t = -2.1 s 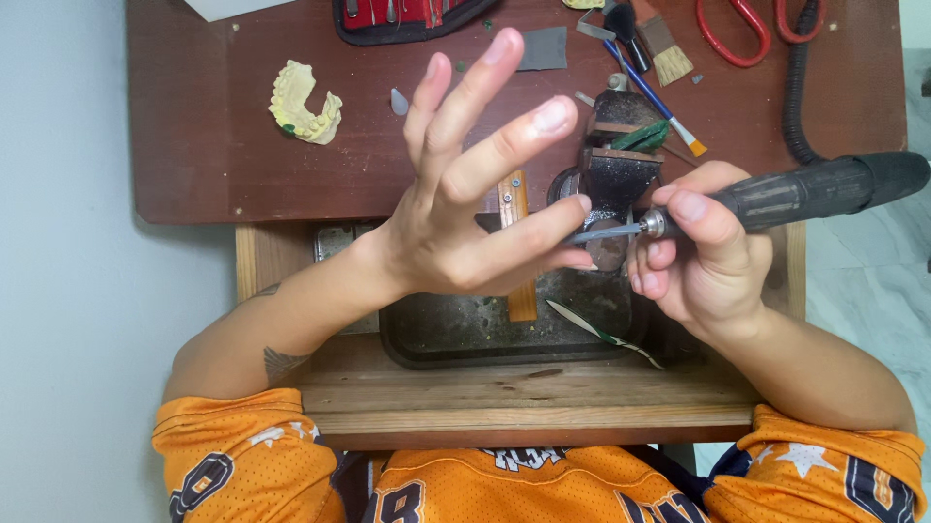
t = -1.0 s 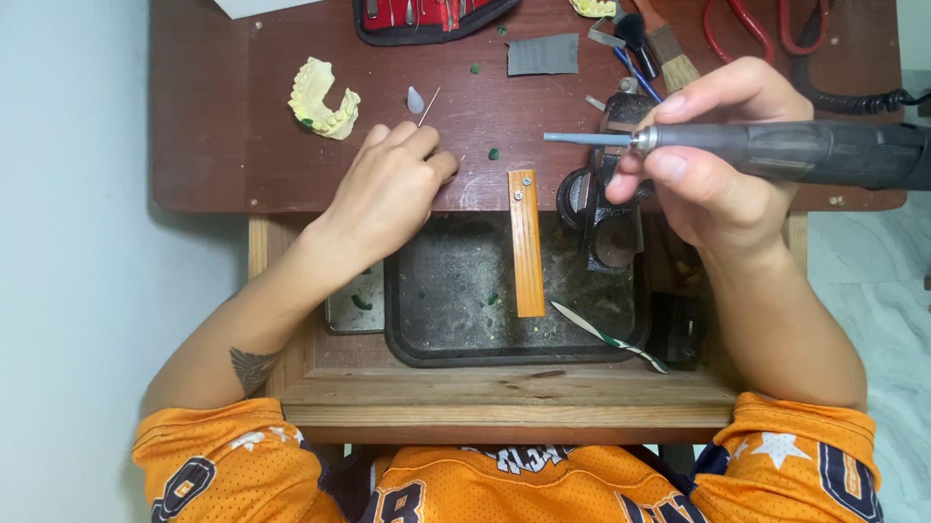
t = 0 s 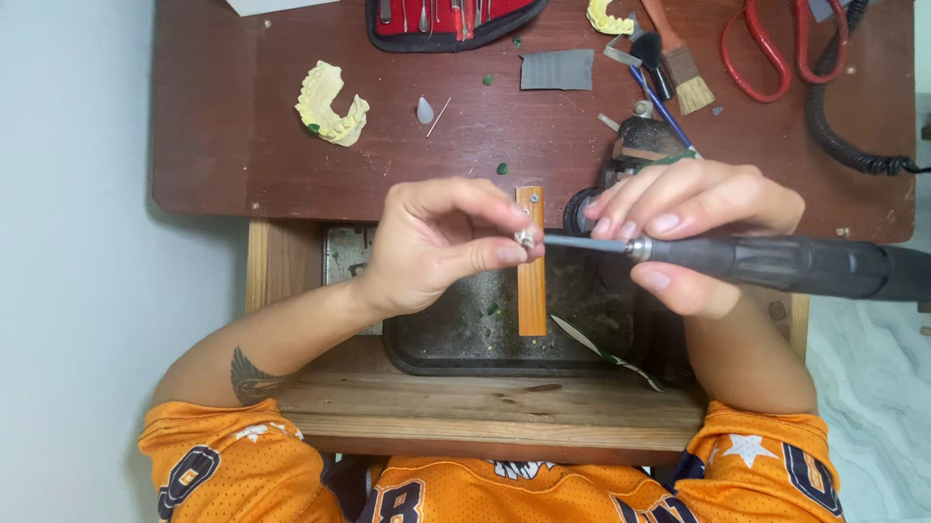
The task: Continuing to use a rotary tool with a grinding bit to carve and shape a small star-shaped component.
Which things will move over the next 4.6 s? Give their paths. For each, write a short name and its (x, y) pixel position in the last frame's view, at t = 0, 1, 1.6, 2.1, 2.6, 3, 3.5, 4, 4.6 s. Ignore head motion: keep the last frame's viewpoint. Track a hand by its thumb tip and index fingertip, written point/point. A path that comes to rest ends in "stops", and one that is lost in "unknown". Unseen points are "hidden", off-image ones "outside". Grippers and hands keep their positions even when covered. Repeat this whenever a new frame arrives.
dark gray rotary tool: (771, 263) (736, 244) (727, 254) (727, 253) (728, 253) (739, 251) (734, 250) stops
small silver star-shaped component: (525, 237) (519, 256) (518, 258) (522, 258) (524, 258) stops
left hand: (521, 261)/(525, 216) (518, 280)/(508, 252) (522, 279)/(509, 254) (524, 277)/(514, 253) (525, 277)/(515, 252) (525, 277)/(514, 243) (524, 270)/(529, 247) stops
right hand: (640, 265)/(665, 227) (633, 259)/(645, 228) (623, 267)/(637, 242) (623, 267)/(636, 245) (629, 269)/(638, 246) stops

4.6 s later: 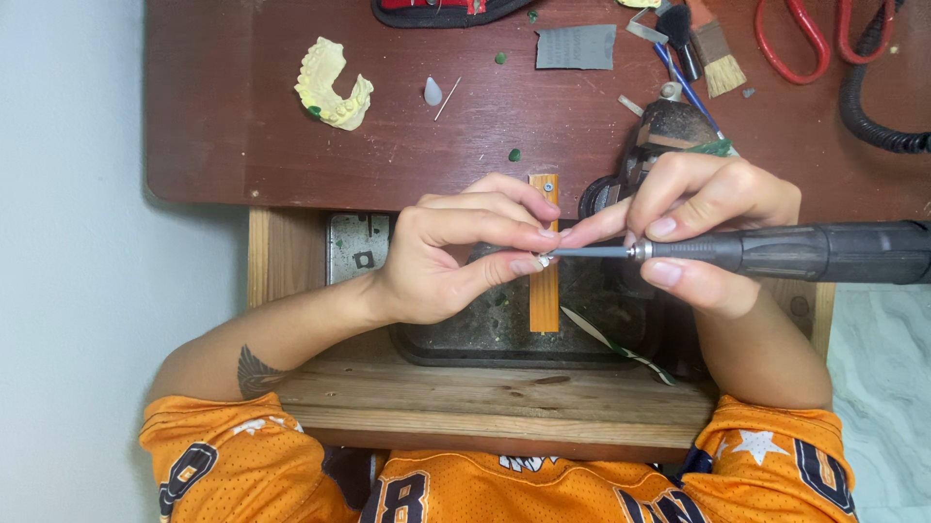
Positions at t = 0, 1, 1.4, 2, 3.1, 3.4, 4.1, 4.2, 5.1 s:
small silver star-shaped component: (544, 260) (544, 254) (543, 253) (546, 257) (548, 260) (548, 259) (534, 251) (527, 240) (541, 249)
left hand: (538, 267)/(550, 245) (545, 274)/(536, 246) (544, 272)/(539, 245) (544, 273)/(538, 249) (546, 279)/(540, 251) (548, 280)/(539, 252) (534, 268)/(537, 233) (533, 257)/(538, 227) (536, 262)/(539, 236)

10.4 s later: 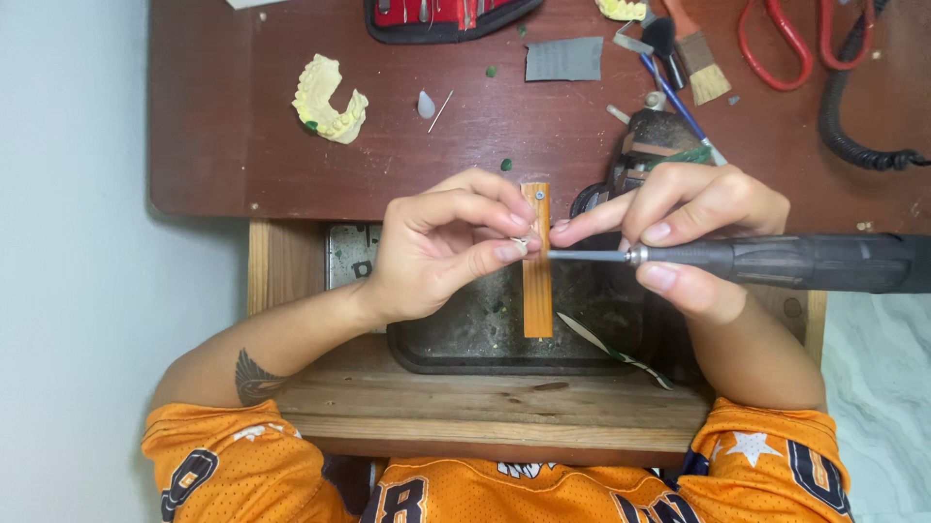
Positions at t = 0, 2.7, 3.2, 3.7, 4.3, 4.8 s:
dark gray rotary tool: (765, 260) hidden hidden hidden (777, 302) (748, 299)
small silver star-shaped component: (519, 244) (527, 226) (532, 228) (538, 231) (526, 265) (523, 268)
left hand: (521, 253)/(520, 234) (528, 239)/(526, 225) (536, 240)/(531, 219) (535, 251)/(528, 225) (527, 284)/(517, 260) (526, 286)/(520, 260)

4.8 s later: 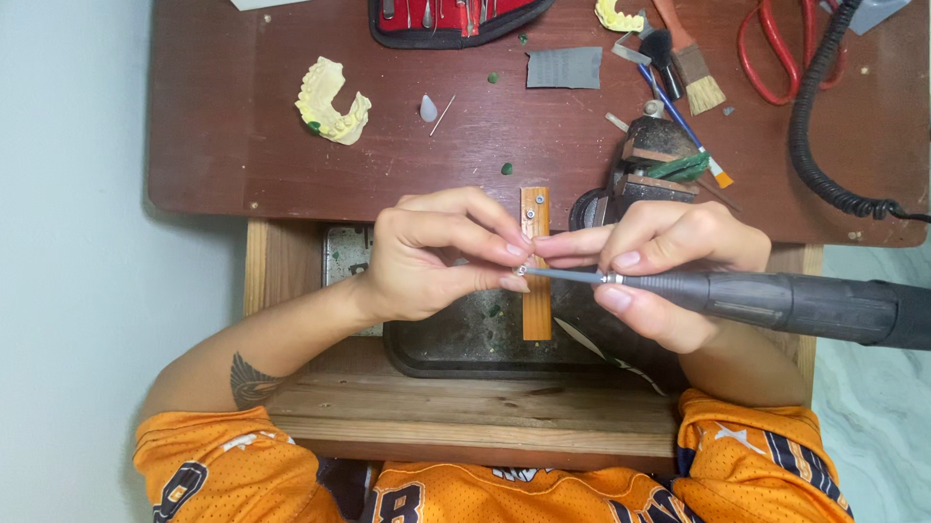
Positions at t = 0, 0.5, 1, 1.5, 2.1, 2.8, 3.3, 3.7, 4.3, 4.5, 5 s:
dark gray rotary tool: (742, 298) (728, 300) stops
right hand: (607, 291)/(635, 271) (591, 294)/(616, 275) (591, 295)/(624, 278) (592, 296)/(623, 282) (589, 296)/(622, 282) (590, 295)/(620, 282) (598, 295)/(629, 285) (590, 298)/(620, 282) stops

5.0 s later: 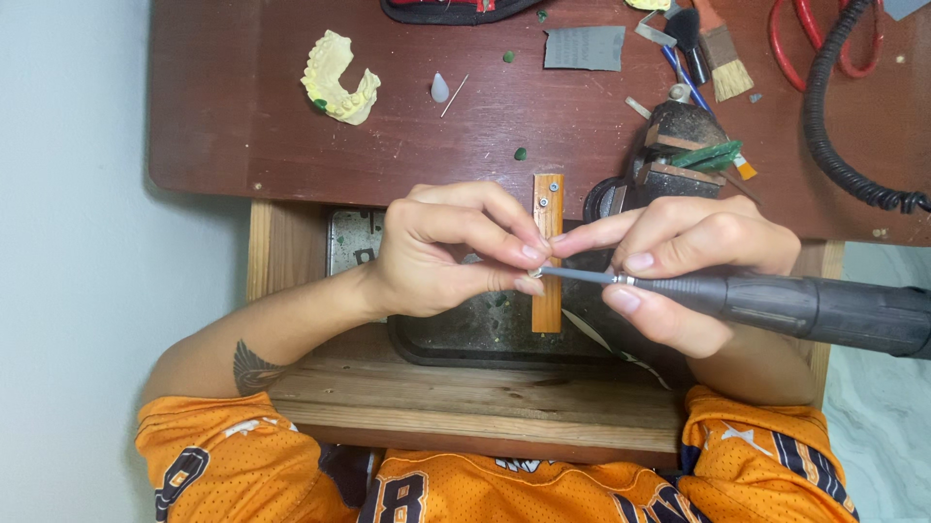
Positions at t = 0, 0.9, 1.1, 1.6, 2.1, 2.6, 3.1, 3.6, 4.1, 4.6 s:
dark gray rotary tool: (758, 301) (756, 301) (753, 301) (770, 301) (755, 302) (756, 300) (776, 297) (753, 300) (756, 302) (767, 300)
right hand: (608, 293)/(643, 276) (607, 290)/(642, 278) (604, 292)/(636, 274) (626, 293)/(662, 279) (605, 288)/(641, 275) (606, 289)/(644, 280) (633, 288)/(667, 272) (603, 288)/(643, 280) (607, 287)/(647, 283) (621, 292)/(658, 278)

